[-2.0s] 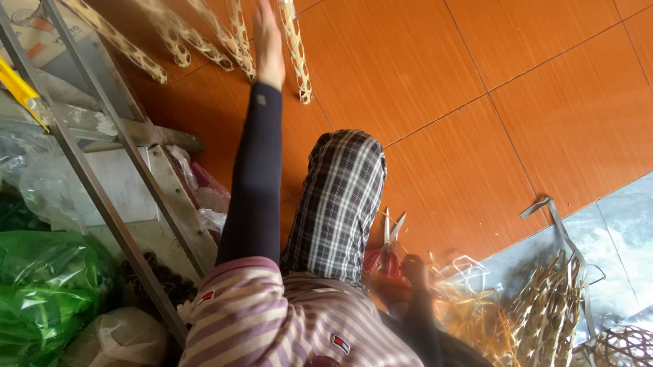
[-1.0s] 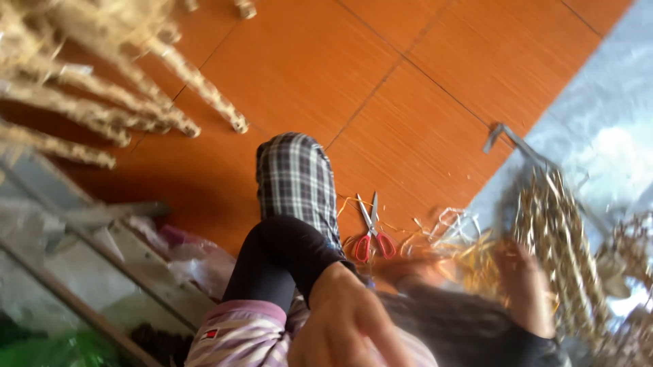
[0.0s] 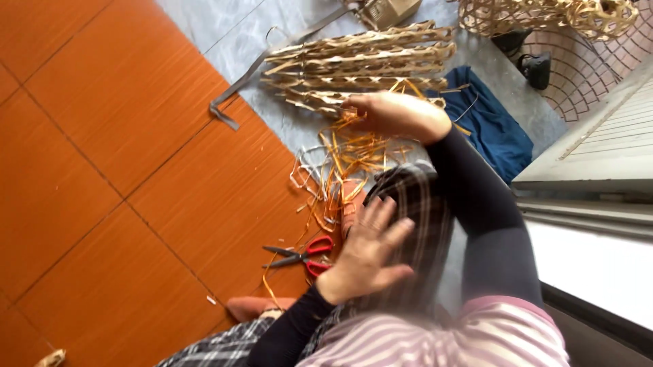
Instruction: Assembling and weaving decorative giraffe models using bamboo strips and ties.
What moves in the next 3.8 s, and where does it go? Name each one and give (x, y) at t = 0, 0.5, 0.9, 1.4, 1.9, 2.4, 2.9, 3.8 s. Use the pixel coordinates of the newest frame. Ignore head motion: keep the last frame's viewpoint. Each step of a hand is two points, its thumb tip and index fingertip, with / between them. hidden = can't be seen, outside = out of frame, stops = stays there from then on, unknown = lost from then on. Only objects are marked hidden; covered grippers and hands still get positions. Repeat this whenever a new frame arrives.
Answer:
woven bamboo giraffe body: hidden outside outside outside outside outside (55, 202) (135, 182)
left hand: (410, 270)/(407, 221) (391, 275)/(396, 263) (381, 263)/(388, 253) (370, 257)/(371, 236) (366, 255)/(372, 247) (355, 241)/(358, 221) (155, 212)/(170, 190) (156, 240)/(129, 218)
right hand: (351, 127)/(340, 106) outside outside outside outside outside (272, 259)/(248, 264) (230, 210)/(220, 185)

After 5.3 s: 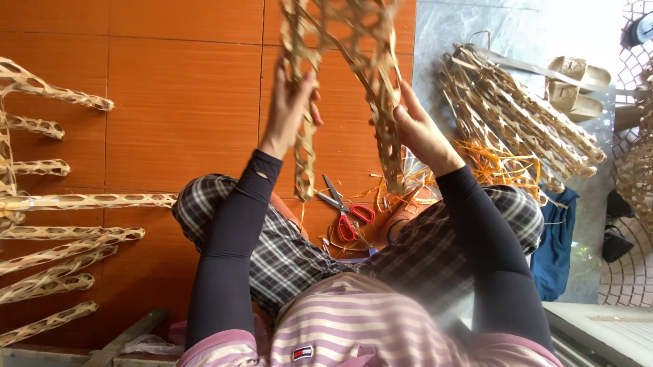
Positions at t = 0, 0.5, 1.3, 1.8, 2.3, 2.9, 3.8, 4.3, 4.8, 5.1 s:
woven bamboo giraffe body: (342, 31) (343, 24) (311, 17) (337, 45) (326, 65) (330, 60) (305, 37) (309, 25) (269, 49) (210, 25)
red-handled scissors: (344, 211) (344, 211) (344, 211) (344, 211) (344, 211) (344, 211) (350, 209) (349, 200) (360, 181) (349, 209)
left hand: (305, 76)/(294, 48) (266, 48)/outside (302, 84)/(283, 40) (318, 105)/(316, 87) (325, 101)/(312, 60) (310, 97)/(312, 56) (301, 96)/(278, 53) (326, 134)/(313, 71) (338, 134)/(313, 80) (321, 121)/(287, 73)
right hand: (392, 108)/(389, 81) (386, 115)/(402, 84) (381, 125)/(385, 95) (363, 133)/(369, 54) (375, 92)/(283, 43) (370, 84)/(351, 4) (350, 224)/(359, 205) (353, 213)/(352, 195) (353, 174)/(352, 179) (352, 197)/(342, 211)

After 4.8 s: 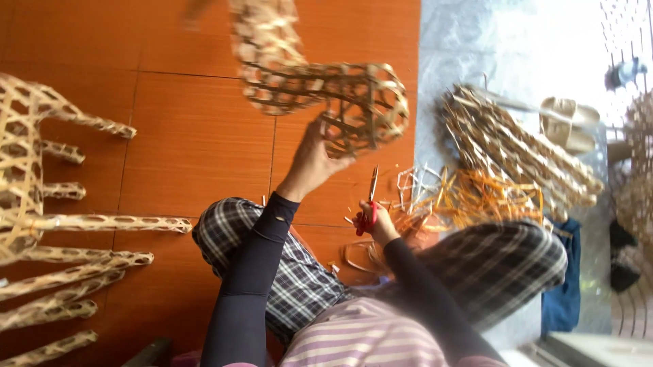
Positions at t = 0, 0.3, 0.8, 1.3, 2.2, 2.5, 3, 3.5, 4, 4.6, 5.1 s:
woven bamboo giraffe body: (296, 82) (246, 59) (257, 51) (270, 56) (320, 96) (319, 84) (285, 41) (311, 55) (288, 72) (298, 88) (301, 54)
red-handled scissors: (369, 207) (358, 234) (397, 172) (396, 171) (355, 217) stops
left hand: (355, 161)/(334, 111) (339, 149)/(312, 104) (342, 155)/(343, 121) (339, 150)/(356, 133) (327, 153)/(318, 109) (298, 131)/(304, 97) (307, 104)/(260, 66) (296, 126)/(287, 106) (300, 127)/(271, 110) (292, 128)/(279, 111) (276, 106)/(252, 84)
right hand: (362, 200)/(362, 205) (363, 223)/(352, 236) (386, 175)/(396, 164) (390, 171)/(384, 192) (362, 170)/(350, 148) (330, 167)/(351, 111) (312, 89)/(315, 44) (301, 143)/(322, 99) (283, 192)/(287, 146) (397, 158)/(399, 157) (474, 144)/(485, 124)

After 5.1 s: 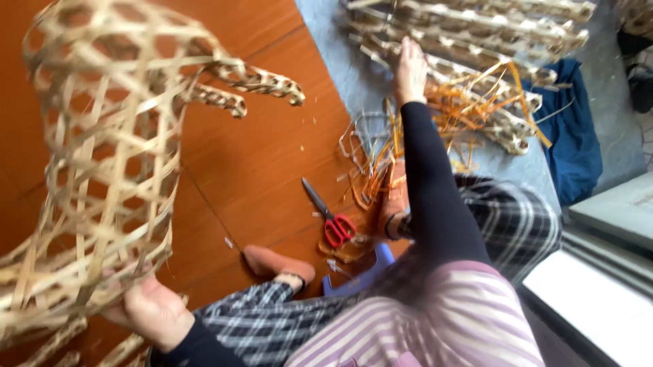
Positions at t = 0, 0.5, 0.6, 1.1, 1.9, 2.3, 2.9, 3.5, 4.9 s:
woven bamboo giraffe body: (112, 173) (100, 165) (89, 166) (84, 234) (127, 193) (181, 157) (162, 171) (185, 159) (181, 225)
woven bamboo leg tube: hidden (468, 16) (443, 8) (341, 154) (341, 266) (304, 228) (260, 203) (245, 221) (254, 231)
left hand: (129, 266)/(83, 261) (125, 274)/(82, 269) (125, 284)/(103, 265) (121, 289)/(78, 281) (202, 242)/(174, 242) (232, 217)/(204, 219) (216, 218)/(157, 233) (210, 214)/(160, 224) (208, 216)/(139, 247)
right hand: (408, 68)/(407, 38) (405, 34)/(405, 17) outside (376, 86)/(371, 67) (234, 254)/(224, 245) (238, 225)/(239, 207) (249, 214)/(265, 202) (239, 230)/(250, 222) (226, 217)/(218, 204)

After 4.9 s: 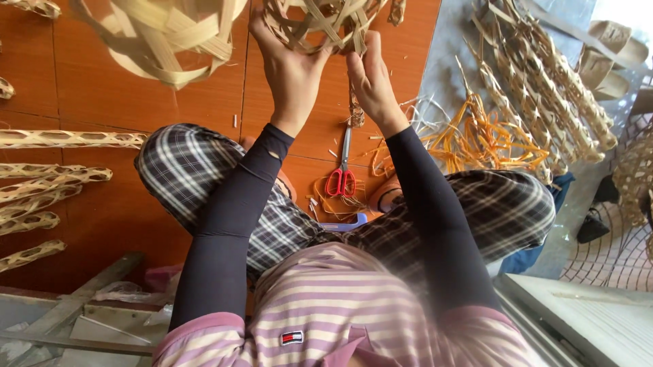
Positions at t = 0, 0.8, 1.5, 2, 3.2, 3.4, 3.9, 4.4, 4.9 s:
woven bamboo giraffe body: (311, 20) (313, 16) (304, 5) (359, 38) (359, 37) (353, 39) (354, 37) (367, 39) (371, 47)
woven bamboo leg tube: (356, 87) (347, 100) (333, 78) (362, 156) (360, 156) (356, 151) (359, 148) (353, 148) (361, 157)
white tie strip: hidden hidden hidden hidden hidden (438, 102) (441, 103) (445, 101) (431, 115)
left hand: (335, 37)/(264, 2) (327, 33)/outside (316, 20)/outside (309, 59)/(307, 61) (338, 65)/(332, 73) (339, 65)/(329, 78) (337, 64)/(330, 78) (323, 70)/(319, 76) (347, 99)/(350, 98)
right hand: (351, 51)/(352, 35) (336, 62)/(354, 28) (317, 80)/(329, 57) (331, 97)/(336, 86) (340, 101)/(343, 93) (369, 103)/(367, 100) (419, 134)/(426, 124) (394, 95)/(389, 99) (359, 100)/(366, 93)

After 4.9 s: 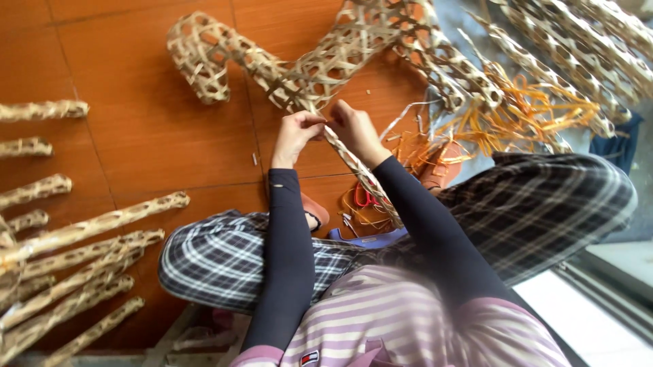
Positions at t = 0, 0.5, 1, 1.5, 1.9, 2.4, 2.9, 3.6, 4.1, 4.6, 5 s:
woven bamboo giraffe body: (332, 63) (332, 63) (315, 57) (325, 69) (328, 80) (327, 78) (333, 75) (336, 87) (276, 167) stops
woven bamboo leg tube: (359, 171) (359, 171) (347, 167) (350, 176) (347, 181) (357, 188) (356, 186) (356, 195) (302, 285) stops
white tie strip: (396, 120) (382, 117) (371, 117) (366, 123) (364, 132) (337, 160) (308, 129) (307, 131) (230, 248) stops
left hand: (320, 121)/(323, 119) (306, 125)/(303, 119) (303, 124)/(296, 105) (299, 114)/(301, 110) (291, 106)/(293, 119) (316, 111)/(319, 108) (318, 110)/(315, 108) (301, 118)/(307, 109) (214, 127)/(195, 107) (182, 180)/(165, 158) (195, 147)/(188, 133)
right hand: (328, 123)/(333, 113) (330, 104)/(333, 107) (306, 103)/(302, 100) (311, 105)/(307, 106) (319, 110)/(318, 107) (307, 112)/(301, 101) (316, 112)/(316, 107) (313, 117)/(308, 111) (401, 72)/(376, 61) (589, 98)/(565, 68) (602, 68)/(588, 36)

